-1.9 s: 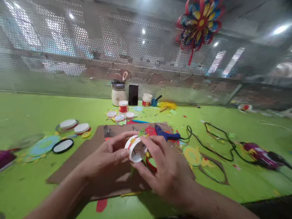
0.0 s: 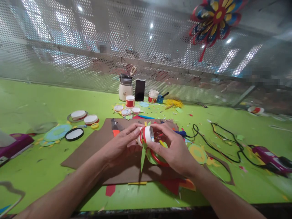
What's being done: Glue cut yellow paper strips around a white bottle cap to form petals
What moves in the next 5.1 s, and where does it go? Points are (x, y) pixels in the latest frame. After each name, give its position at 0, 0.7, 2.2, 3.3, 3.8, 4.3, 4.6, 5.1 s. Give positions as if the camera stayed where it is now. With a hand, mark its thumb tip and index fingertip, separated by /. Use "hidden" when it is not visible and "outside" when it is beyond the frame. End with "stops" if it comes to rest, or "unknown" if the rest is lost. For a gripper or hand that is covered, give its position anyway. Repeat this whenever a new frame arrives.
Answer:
left hand: (141, 128)/(148, 128) (142, 130)/(148, 130) (143, 129)/(143, 133) (142, 130)/(146, 132) (145, 132)/(147, 135) (146, 133)/(146, 134) (147, 133)/(145, 136) (148, 135)/(150, 135)
right hand: (148, 143)/(148, 128) (151, 142)/(148, 127) (147, 144)/(144, 141) (151, 138)/(148, 138) (148, 141)/(146, 144) (144, 144)/(142, 144) (144, 144)/(141, 149) (142, 146)/(139, 150)

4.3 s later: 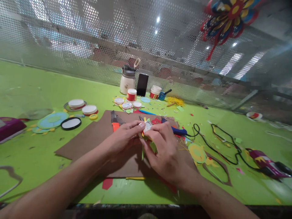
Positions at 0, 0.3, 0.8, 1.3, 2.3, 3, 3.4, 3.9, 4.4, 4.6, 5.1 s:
white cap with red band and paper petals: (147, 128) (145, 128) (144, 129) (145, 132) (149, 136) (149, 130) (148, 129) (150, 129) stops
left hand: (148, 127)/(148, 129) (150, 128)/(148, 131) (152, 130)/(153, 130) (147, 127)/(150, 127) (147, 133)/(152, 135) (149, 125)/(149, 125) (153, 134)/(150, 129) (149, 137)/(147, 137) (150, 135)/(143, 141) (147, 134)/(142, 141) (147, 133)/(143, 139)
right hand: (146, 139)/(144, 138) (146, 139)/(142, 144) (143, 141)/(140, 144) (152, 131)/(150, 125) (146, 139)/(144, 133) (149, 131)/(148, 128) (151, 132)/(150, 125) (150, 134)/(151, 124) stops

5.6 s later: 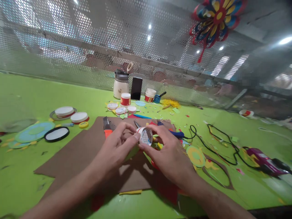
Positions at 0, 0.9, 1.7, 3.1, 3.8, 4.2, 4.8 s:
white cap with red band and paper petals: (145, 136) (141, 133) (141, 135) (150, 135) (148, 139) (146, 142) (148, 143)
left hand: (143, 135)/(137, 136) (138, 132)/(141, 129) (137, 133)/(143, 130) (142, 140)/(141, 126) (144, 133)/(148, 134) (146, 143)/(152, 140) (145, 142)/(150, 139)
right hand: (142, 144)/(144, 128) (152, 137)/(149, 133) (143, 148)/(142, 132) (150, 145)/(146, 128) (149, 150)/(144, 129) (149, 154)/(142, 133) (148, 153)/(142, 134)

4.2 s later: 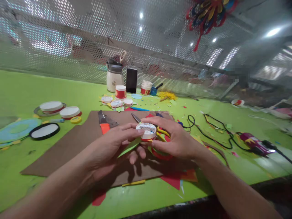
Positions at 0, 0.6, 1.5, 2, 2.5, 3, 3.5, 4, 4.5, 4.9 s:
white cap with red band and paper petals: (146, 131) (147, 132) (146, 126) (145, 125) (144, 125) (143, 124) (142, 123) (140, 123) (146, 123) (146, 121)
left hand: (146, 132)/(152, 129) (145, 131)/(150, 128) (143, 127)/(147, 122) (145, 131)/(147, 123) (143, 126)/(145, 120) (144, 127)/(143, 120) (142, 128)/(142, 116) (136, 119)/(142, 113) (144, 132)/(145, 112) (147, 126)/(146, 113)
right hand: (149, 143)/(141, 122) (149, 143)/(141, 123) (148, 137)/(139, 116) (149, 135)/(139, 117) (150, 138)/(144, 116) (152, 134)/(148, 124) (151, 135)/(146, 127) (150, 134)/(147, 128) (150, 129)/(150, 120) (151, 128)/(149, 116)

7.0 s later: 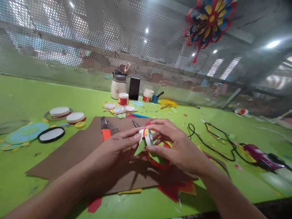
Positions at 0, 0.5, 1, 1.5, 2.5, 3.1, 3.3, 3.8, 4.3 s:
white cap with red band and paper petals: (146, 137) (145, 141) (145, 145) (145, 148) (147, 136) (155, 140) (158, 135) (156, 136) (156, 140)
left hand: (146, 135)/(153, 126) (145, 137)/(155, 134) (145, 141)/(152, 142) (144, 141)/(153, 143) (142, 134)/(150, 126) (144, 133)/(150, 128) (144, 147)/(145, 136) (150, 148)/(142, 158) (148, 143)/(149, 141)
right hand: (149, 149)/(143, 131) (149, 150)/(143, 136) (147, 154)/(145, 139) (147, 155)/(144, 146) (152, 140)/(147, 125) (156, 136)/(152, 117) (159, 130)/(157, 115) (156, 132)/(153, 118) (154, 135)/(150, 120)

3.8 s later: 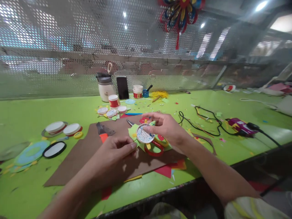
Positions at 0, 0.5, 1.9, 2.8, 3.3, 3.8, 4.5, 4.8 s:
white cap with red band and paper petals: (145, 133) (144, 137) (144, 146) (135, 136) (134, 134) (132, 136) (142, 148) (135, 142)
left hand: (140, 145)/(135, 154) (137, 142)/(139, 139) (145, 144)/(144, 143) (137, 138)/(133, 134) (136, 140)/(132, 135) (137, 138)/(136, 137) (145, 143)/(146, 143) (135, 134)/(135, 136)
right hand: (144, 131)/(141, 117) (142, 133)/(138, 121) (138, 134)/(141, 134) (143, 133)/(143, 126) (147, 139)/(137, 133) (144, 139)/(138, 131) (139, 129)/(140, 132) (144, 127)/(142, 129)

